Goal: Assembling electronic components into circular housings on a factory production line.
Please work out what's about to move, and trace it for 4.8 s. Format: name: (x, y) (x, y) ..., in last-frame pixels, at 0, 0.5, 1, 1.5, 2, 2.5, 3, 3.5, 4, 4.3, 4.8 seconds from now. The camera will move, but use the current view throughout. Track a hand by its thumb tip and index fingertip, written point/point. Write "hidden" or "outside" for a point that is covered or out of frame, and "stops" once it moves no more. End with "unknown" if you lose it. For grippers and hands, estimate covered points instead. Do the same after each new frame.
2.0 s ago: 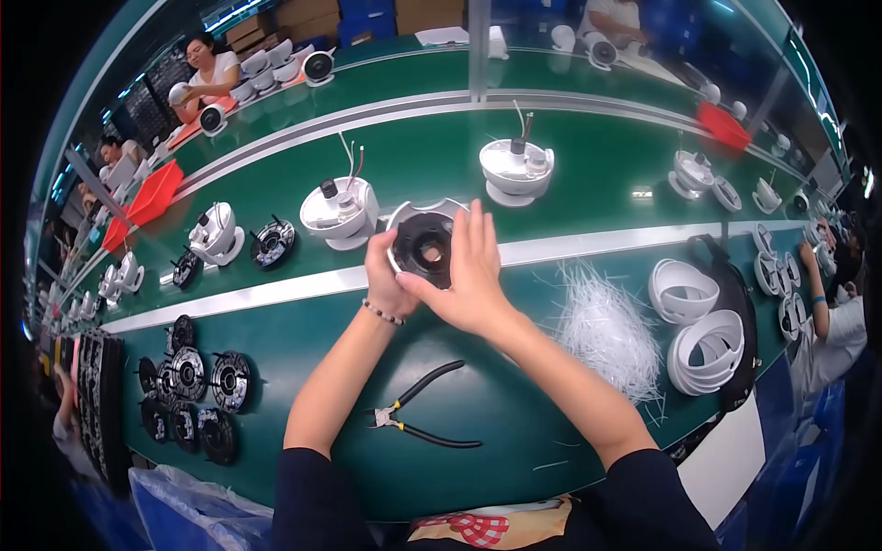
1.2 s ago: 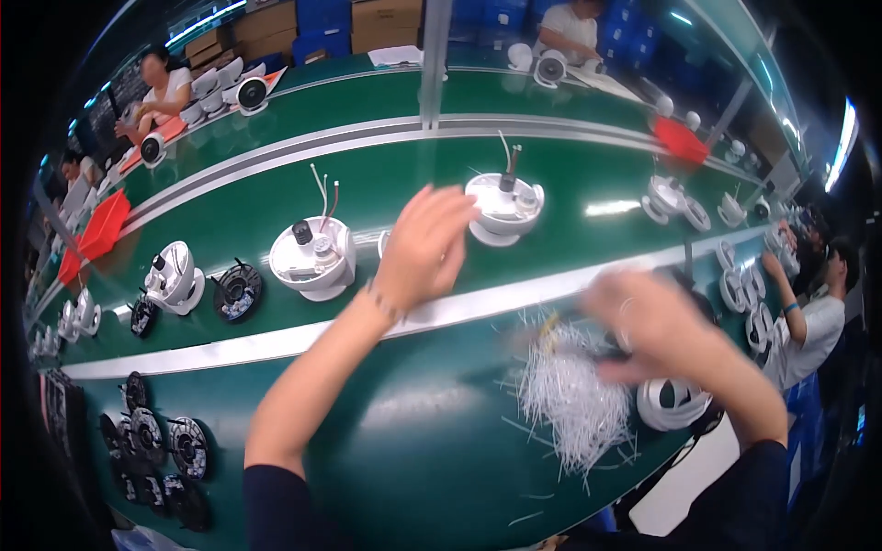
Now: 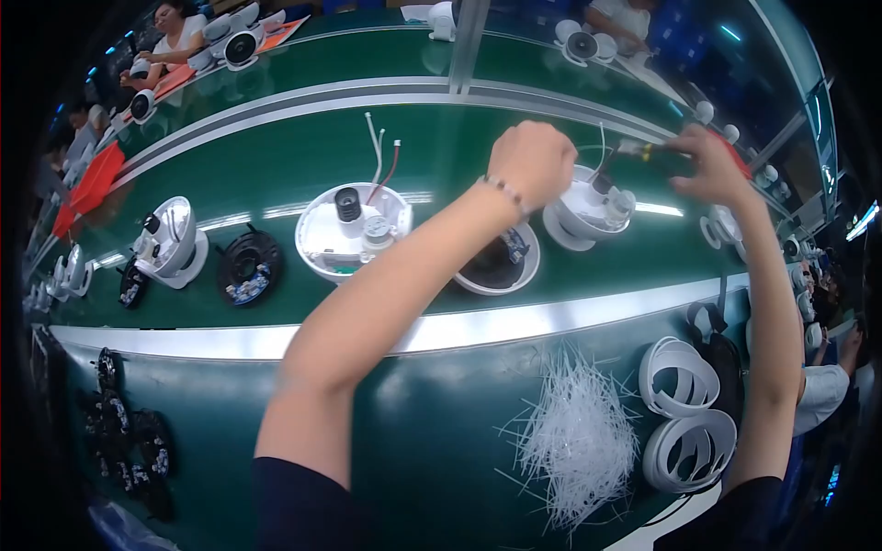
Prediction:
black and yellow cutting pliers: (653, 150) (531, 146) (481, 152) (479, 148) (457, 164) (598, 41) (216, 294) (257, 212) (314, 528) (294, 528) (293, 530)
black disc with circuit board: (249, 267) (249, 267) (249, 267) (249, 267) (249, 267) (249, 267) (249, 267) (249, 267) (249, 267) (249, 267) (334, 260)
left hand: (567, 166)/(566, 168) (360, 176)/(383, 165) (370, 190)/(395, 187) (401, 187)/(410, 182) (406, 155)/(405, 155) (422, 318)/(448, 292) (202, 202)/(206, 195) (210, 192)/(213, 189) (270, 367)/(274, 354) (345, 265)/(346, 206) (301, 235)/(311, 204)
right hand: (685, 180)/(675, 141) (596, 187)/(564, 110) (542, 184)/(510, 117) (541, 174)/(506, 117) (509, 195)/(480, 136) (614, 98)/(608, 44) (217, 353)/(205, 266) (253, 260)/(264, 205) outside outside outside

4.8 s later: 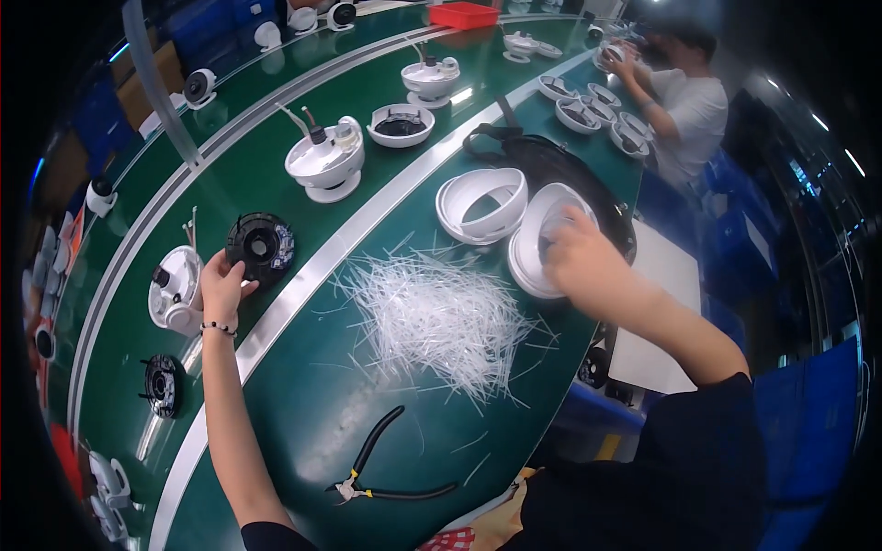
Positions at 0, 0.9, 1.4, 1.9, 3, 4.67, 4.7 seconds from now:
black disc with circuit board: (260, 248) (172, 445) (172, 462) (187, 499) (178, 541) (138, 487) (137, 475)
white plastic housing ring: (554, 234) (255, 456) (189, 441) (183, 500) (183, 533) (137, 483) (137, 472)
left hand: (237, 263)/(231, 250) (191, 466)/(153, 460) (203, 478)/(155, 468) (158, 506)/(178, 461) (160, 522)/(169, 494) (128, 486)/(128, 460) (124, 474)/(123, 447)
right hand: (567, 278)/(564, 276) (274, 444)/(223, 410) (220, 483)/(171, 383) (231, 521)/(145, 452) outside/(142, 492) (192, 542)/(134, 495) (196, 535)/(141, 495)

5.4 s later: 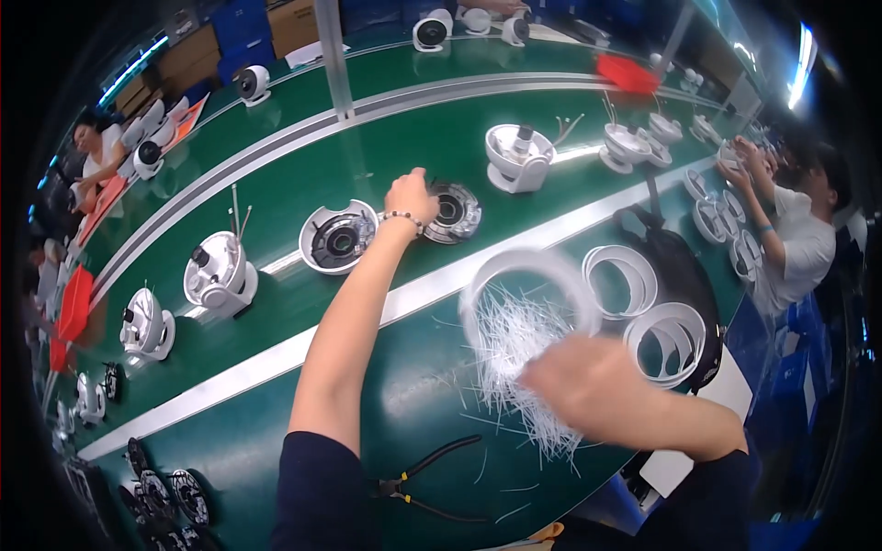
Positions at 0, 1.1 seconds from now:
black disc with circuit board: (449, 212) (235, 377)
white plastic housing ring: (529, 311) (222, 376)
left hand: (429, 200)/(417, 175) (258, 377)/(237, 351)
right hand: (551, 382)/(555, 377) (266, 406)/(259, 289)

